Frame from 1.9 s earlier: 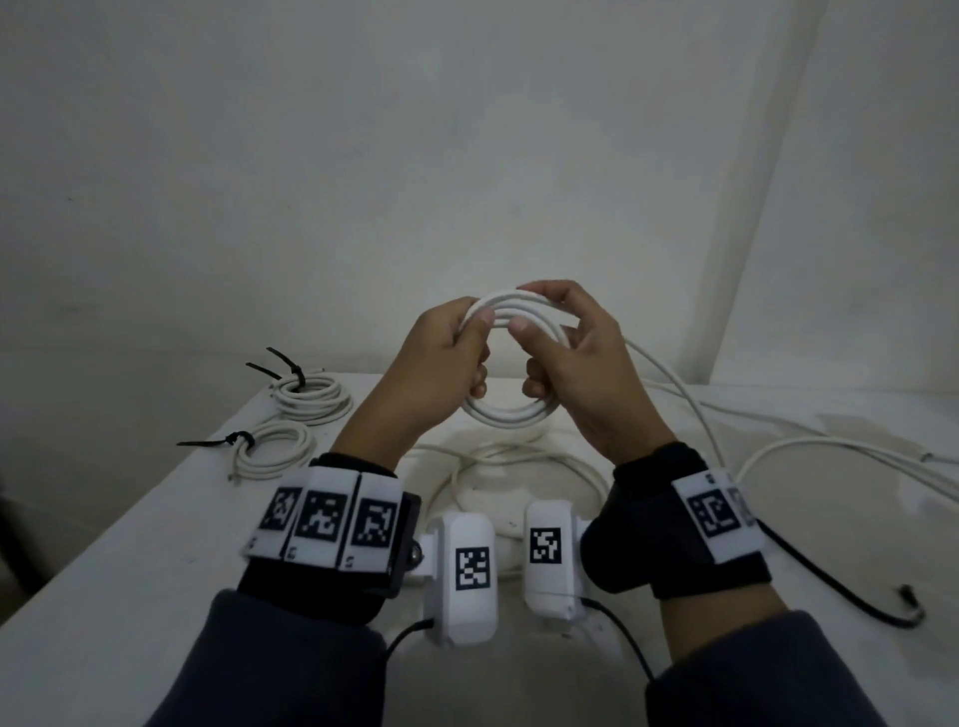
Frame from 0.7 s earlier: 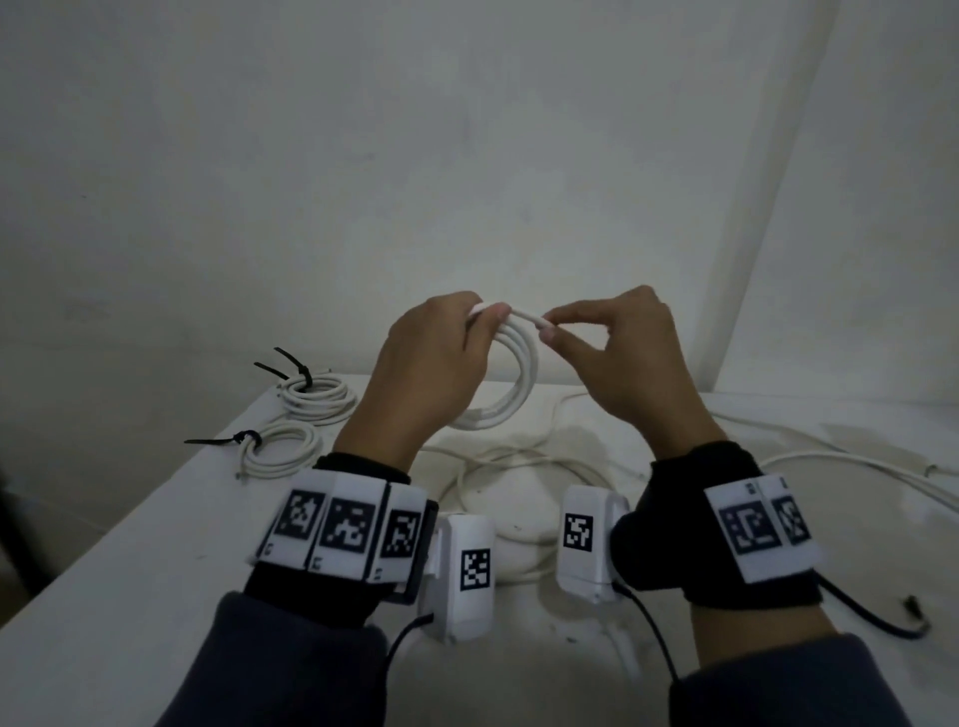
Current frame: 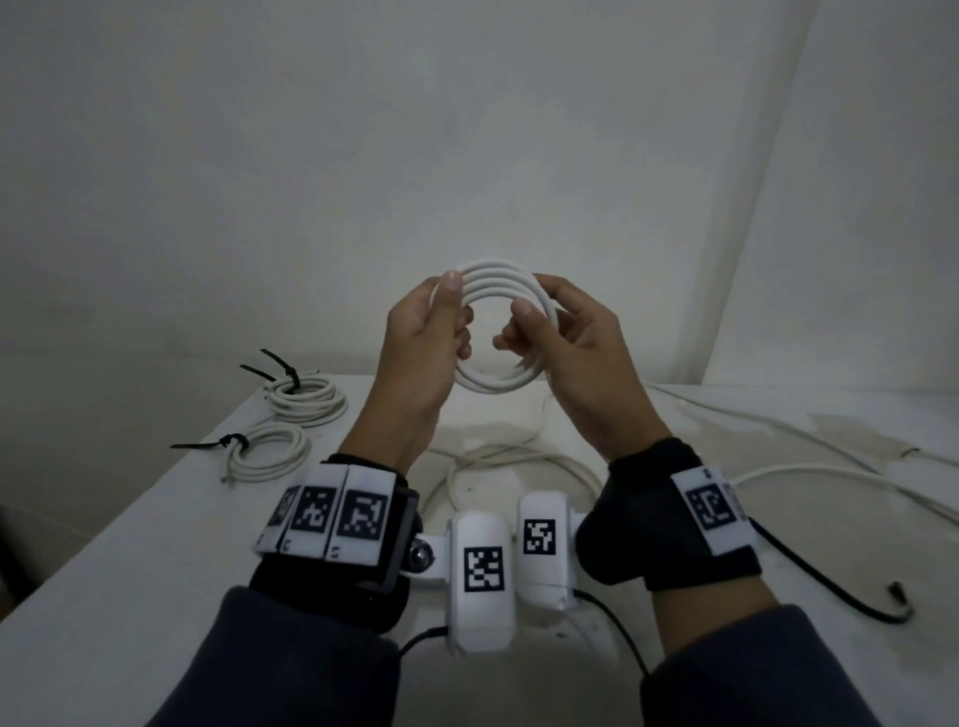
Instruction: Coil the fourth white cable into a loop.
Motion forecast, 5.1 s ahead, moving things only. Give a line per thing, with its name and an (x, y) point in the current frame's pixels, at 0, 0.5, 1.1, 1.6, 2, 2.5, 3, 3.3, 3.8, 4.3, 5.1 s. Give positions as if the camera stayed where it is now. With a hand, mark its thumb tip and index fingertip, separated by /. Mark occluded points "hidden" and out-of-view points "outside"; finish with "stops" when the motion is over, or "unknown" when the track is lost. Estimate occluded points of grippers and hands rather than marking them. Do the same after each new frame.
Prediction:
white cable: (496, 325) (516, 335) (528, 313) (556, 305) (516, 331) (514, 342) (519, 330) (508, 339) (508, 348) (512, 361) (479, 357)
left hand: (450, 276)/(481, 293) (468, 285)/(493, 306) (568, 437)/(603, 450) (538, 386)/(544, 400) (493, 360)/(501, 346) (451, 345)/(448, 309) (450, 326)/(467, 284) (454, 332)/(470, 288) (465, 299)/(500, 308) (483, 297)/(519, 326) (514, 288)/(526, 285)
right hand: (517, 299)/(503, 287) (538, 304)/(521, 284) (566, 283)/(545, 251) (597, 278)/(578, 242) (554, 301)/(532, 275) (550, 314)/(527, 297) (565, 303)/(546, 284) (543, 305)/(517, 289) (560, 274)/(510, 310) (538, 283)/(528, 324) (516, 278)/(510, 309)

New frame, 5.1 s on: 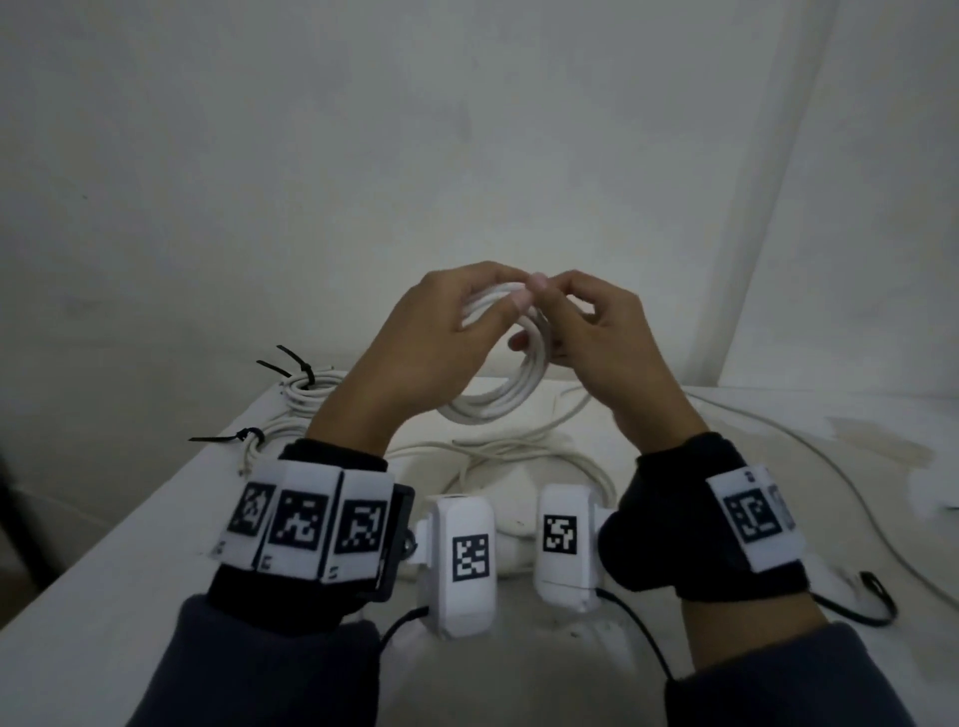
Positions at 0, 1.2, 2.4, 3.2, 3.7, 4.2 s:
white cable: (494, 354) (506, 301) (545, 313) (546, 292) (510, 315) (495, 327)
left hand: (530, 285)/(543, 282) (448, 219)/(485, 231) (464, 254)/(493, 295) (447, 278)/(467, 266) (458, 262)/(484, 247) (453, 264)/(491, 245)
right hand: (532, 275)/(526, 306) (561, 249)/(513, 234) (598, 259)/(573, 283) (611, 255)/(584, 271) (568, 272)/(530, 286) (540, 285)/(543, 219)

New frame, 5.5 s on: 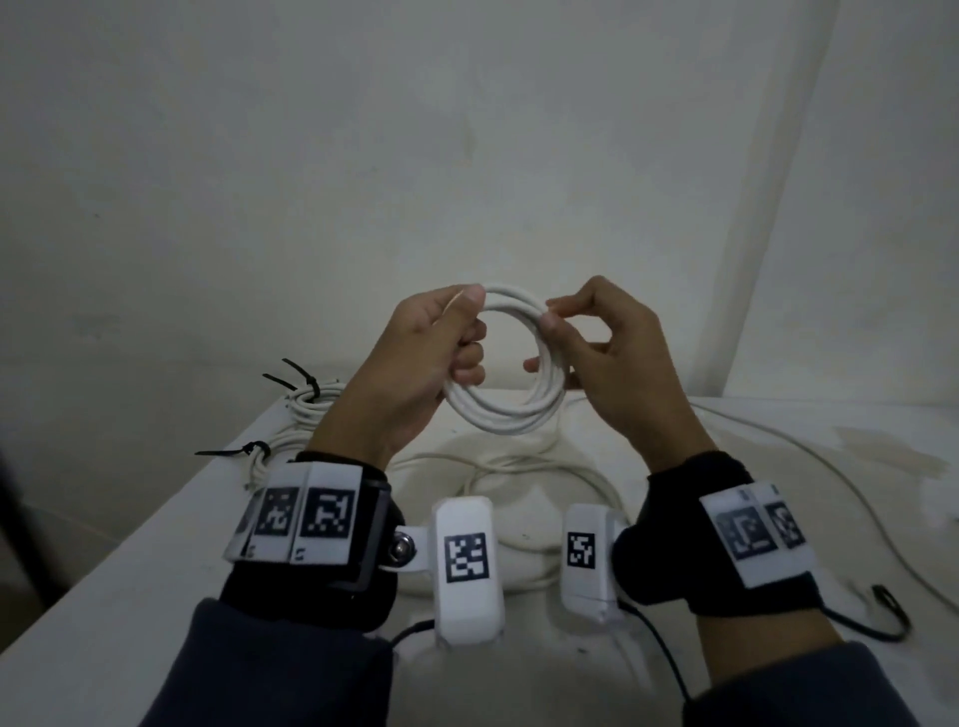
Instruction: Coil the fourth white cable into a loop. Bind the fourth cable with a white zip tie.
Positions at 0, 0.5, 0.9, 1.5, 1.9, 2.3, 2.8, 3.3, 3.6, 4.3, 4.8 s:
white cable: (505, 358) (517, 387) (524, 509) (534, 543) (535, 540) (534, 541) (534, 535) (525, 407) (514, 395) (547, 379) (541, 406)
white zip tie: hidden hidden hidden hidden hidden hidden (575, 472) (570, 355) (567, 320) (590, 320) (566, 340)
left hand: (479, 290)/(486, 315) (491, 315)/(502, 319) (514, 438)/(530, 454) (514, 472)/(512, 488) (516, 471)/(516, 487) (517, 471)/(529, 483) (516, 461)/(543, 464) (511, 313)/(546, 329) (500, 304)/(533, 328) (517, 285)/(519, 306) (522, 282)/(508, 312)
right hand: (540, 317)/(558, 325) (546, 336)/(580, 345) (550, 474)/(585, 477) (672, 511)/(679, 504) (766, 578)/(759, 574) (740, 523)/(748, 529) (571, 454)/(581, 459) (539, 367)/(575, 356) (521, 335)/(548, 327) (543, 316)/(587, 314) (519, 336)/(566, 337)

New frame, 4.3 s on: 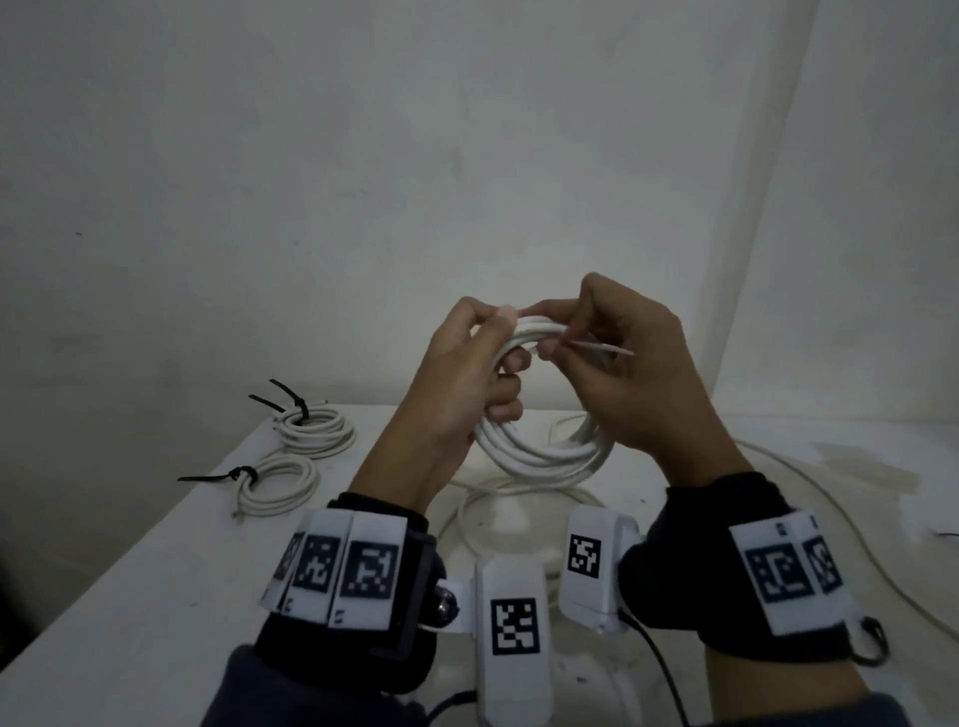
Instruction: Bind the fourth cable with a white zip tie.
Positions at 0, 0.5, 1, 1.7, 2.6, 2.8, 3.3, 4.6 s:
white cable: (542, 405) (538, 431) (532, 419) (532, 399) (538, 391) (543, 389) (539, 395) (536, 401)
white zip tie: (584, 346) (561, 366) (520, 361) (488, 300) (564, 328) (569, 339) (573, 363) (578, 371)
left hand: (512, 311)/(514, 333) (517, 309)/(504, 337) (485, 294)/(519, 350) (487, 316)/(522, 336) (503, 292)/(534, 301) (511, 288)/(542, 297) (520, 288)/(548, 301) (525, 297)/(548, 308)
right hand: (537, 342)/(582, 342) (514, 361)/(562, 364) (510, 351)/(542, 352) (506, 365)/(540, 365) (583, 257)/(582, 179) (568, 273)/(587, 204) (564, 308)/(559, 321) (561, 314)/(551, 314)

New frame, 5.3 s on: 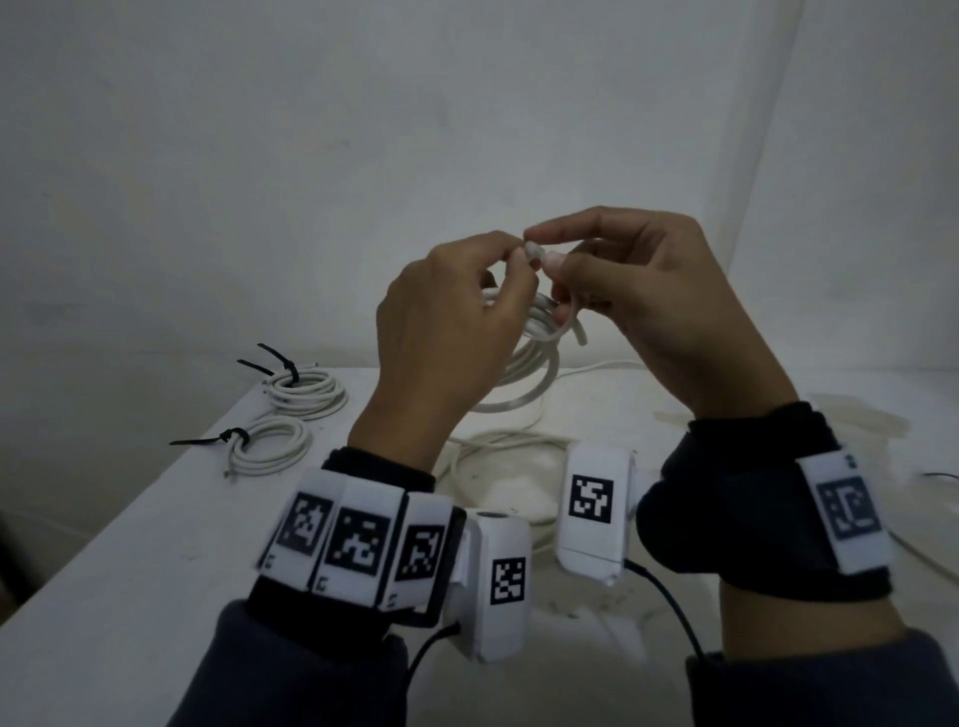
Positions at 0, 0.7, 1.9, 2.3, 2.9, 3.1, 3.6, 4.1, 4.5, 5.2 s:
white cable: (515, 352) (521, 360) (543, 364) (528, 366) (558, 392) (559, 395) (547, 421) (550, 423) (530, 432) (478, 477)
white zip tie: (557, 318) (537, 297) (548, 307) (533, 313) (562, 318) (563, 305) (578, 327) (557, 323) (520, 366) (485, 363)
left hand: (522, 240)/(541, 251) (517, 239)/(545, 259) (540, 244)/(571, 263) (523, 252)/(555, 276) (552, 266)/(562, 334) (531, 273)/(539, 338) (549, 298)/(551, 378) (566, 325)/(558, 367) (524, 326)/(531, 374) (488, 356)/(477, 415)
right hand: (540, 255)/(525, 241) (521, 275)/(517, 239) (552, 277)/(545, 250) (525, 271)/(520, 251) (572, 257)/(569, 283) (581, 237)/(580, 264) (592, 260)/(592, 284) (541, 281)/(542, 306) (508, 317)/(505, 331) (477, 343)/(478, 349)

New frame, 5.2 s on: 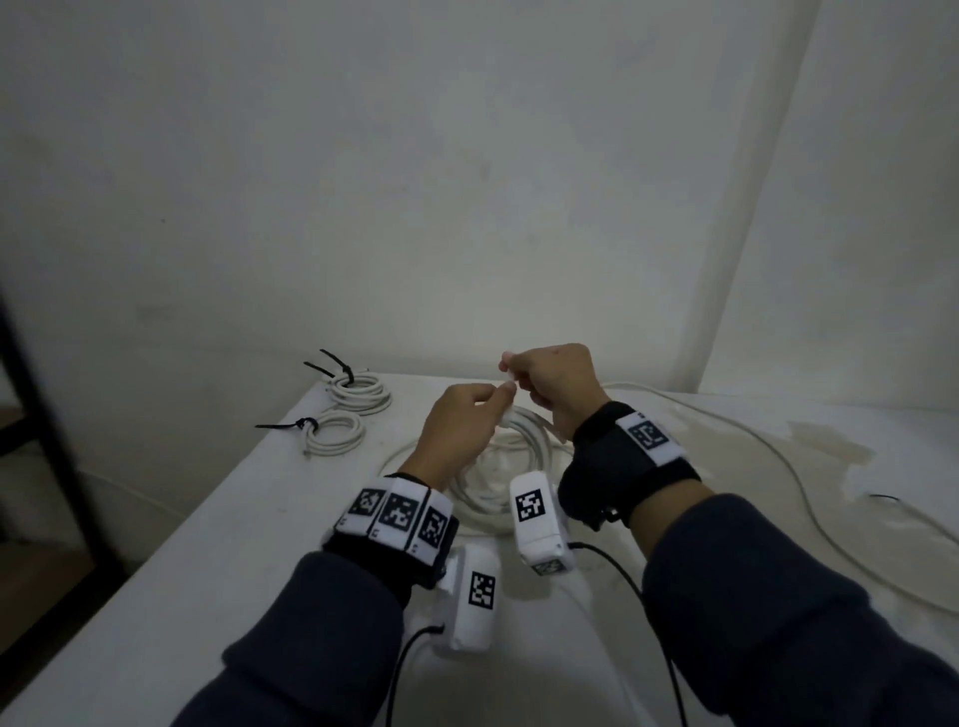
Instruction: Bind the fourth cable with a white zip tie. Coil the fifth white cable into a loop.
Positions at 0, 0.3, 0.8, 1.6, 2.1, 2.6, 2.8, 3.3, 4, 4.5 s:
white cable: (503, 457) (484, 450) (407, 461) (345, 417) (340, 424) (341, 424) (341, 424) (341, 424) hidden hidden
white zip tie: (509, 381) (491, 378) (404, 402) (313, 391) hidden hidden hidden hidden hidden hidden
long white cable: (487, 520) (487, 520) (487, 520) (487, 520) (487, 520) (458, 482) (469, 483) (486, 442) (486, 445) (498, 428)
left hand: (512, 376)/(503, 418) (490, 369)/(474, 407) (402, 384)/(396, 411) (314, 404)/(319, 414) (332, 421)/(286, 418) (398, 481)/(372, 471) (388, 456)/(384, 460) (326, 358)/(325, 342) (336, 309)/(328, 293) (340, 300)/(327, 287)
right hand: (504, 365)/(504, 369) (483, 353)/(480, 368) (402, 383)/(415, 429) (431, 437)/(430, 448) (432, 442)/(432, 453) (468, 522)/(482, 503) (490, 499)/(490, 493) (595, 366)/(584, 360) (499, 467)/(508, 478) (487, 480)/(452, 479)

